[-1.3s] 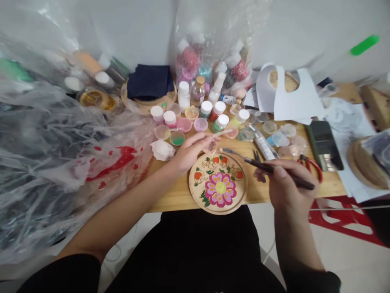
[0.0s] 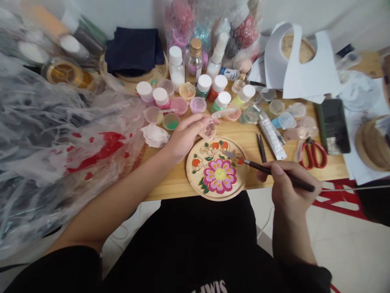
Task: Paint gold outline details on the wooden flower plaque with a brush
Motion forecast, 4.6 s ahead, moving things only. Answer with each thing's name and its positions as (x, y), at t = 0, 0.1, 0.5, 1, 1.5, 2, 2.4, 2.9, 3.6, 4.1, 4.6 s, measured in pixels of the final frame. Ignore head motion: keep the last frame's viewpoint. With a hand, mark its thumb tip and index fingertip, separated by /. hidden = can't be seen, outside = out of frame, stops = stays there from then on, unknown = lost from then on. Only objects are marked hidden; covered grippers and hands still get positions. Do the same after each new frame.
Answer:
dark-handled palette knife: (268, 170) (268, 171) (265, 177) (264, 179) (265, 181) (265, 181) (264, 182) stops
right hand: (271, 165)/(266, 167) (269, 166)/(265, 167) (261, 177)/(260, 171) (259, 180)/(257, 173) (259, 182)/(257, 175) (257, 181)/(256, 175) (257, 182)/(255, 177) (256, 183)/(254, 181) stops

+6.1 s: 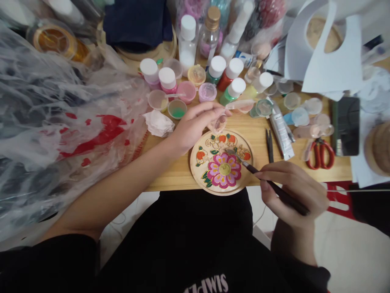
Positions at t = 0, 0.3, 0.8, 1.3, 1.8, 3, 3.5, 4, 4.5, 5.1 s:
dark-handled palette knife: (266, 180) (265, 180) (279, 171) stops
right hand: (259, 181)/(257, 181) (259, 181)/(258, 180) (279, 166)/(274, 167) (274, 167)/(271, 169) stops

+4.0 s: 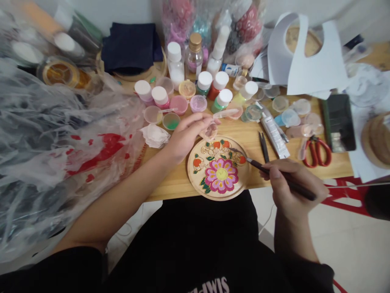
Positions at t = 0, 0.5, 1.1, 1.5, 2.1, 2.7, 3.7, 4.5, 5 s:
dark-handled palette knife: (271, 173) (271, 173) (272, 174) (270, 172) (269, 172) (269, 173) (267, 172) (267, 172) (300, 171)
right hand: (268, 169)/(265, 170) (268, 169)/(265, 171) (268, 171)/(266, 171) (267, 169)/(264, 170) (266, 169)/(263, 170) (266, 169)/(262, 170) (264, 169)/(261, 170) (265, 169)/(262, 170) (306, 169)/(292, 164)

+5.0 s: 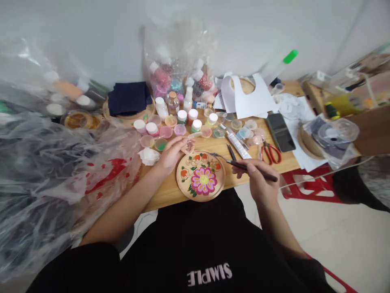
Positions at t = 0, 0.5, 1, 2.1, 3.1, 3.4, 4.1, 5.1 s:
dark-handled palette knife: (244, 167) (236, 157) (235, 163) (234, 164) stops
right hand: (246, 165)/(240, 163) (232, 155)/(230, 156) (227, 160)/(229, 162) (225, 161)/(227, 162) (227, 161)/(228, 163) (226, 162)/(228, 163) (226, 161)/(227, 164) (223, 164)/(225, 165)

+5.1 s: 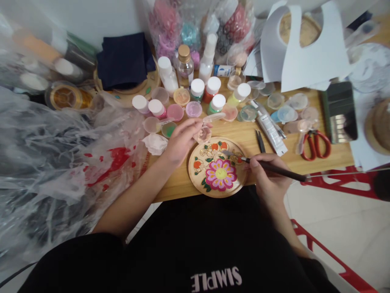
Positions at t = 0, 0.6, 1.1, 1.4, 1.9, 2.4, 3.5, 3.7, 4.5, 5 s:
dark-handled palette knife: (264, 164) (265, 164) (262, 169) (262, 175) (261, 176) (268, 161) (264, 159) stops
right hand: (250, 159)/(251, 160) (250, 157)/(252, 159) (245, 165)/(246, 163) (244, 169)/(245, 166) (243, 171)/(243, 168) (258, 155)/(259, 157) (254, 154)/(255, 156) stops

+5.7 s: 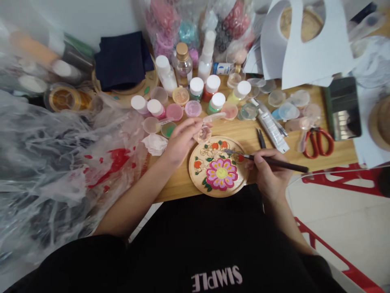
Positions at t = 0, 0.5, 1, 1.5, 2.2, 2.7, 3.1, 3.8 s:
dark-handled palette knife: (266, 160) (267, 160) (267, 159) (269, 159) (269, 160) (268, 161) (267, 161) (254, 184)
right hand: (254, 155)/(254, 156) (254, 155)/(255, 156) (255, 153)/(255, 156) (257, 153)/(256, 156) (257, 154)/(256, 157) (256, 156)/(255, 158) (256, 156)/(255, 158) (240, 175)/(239, 171)

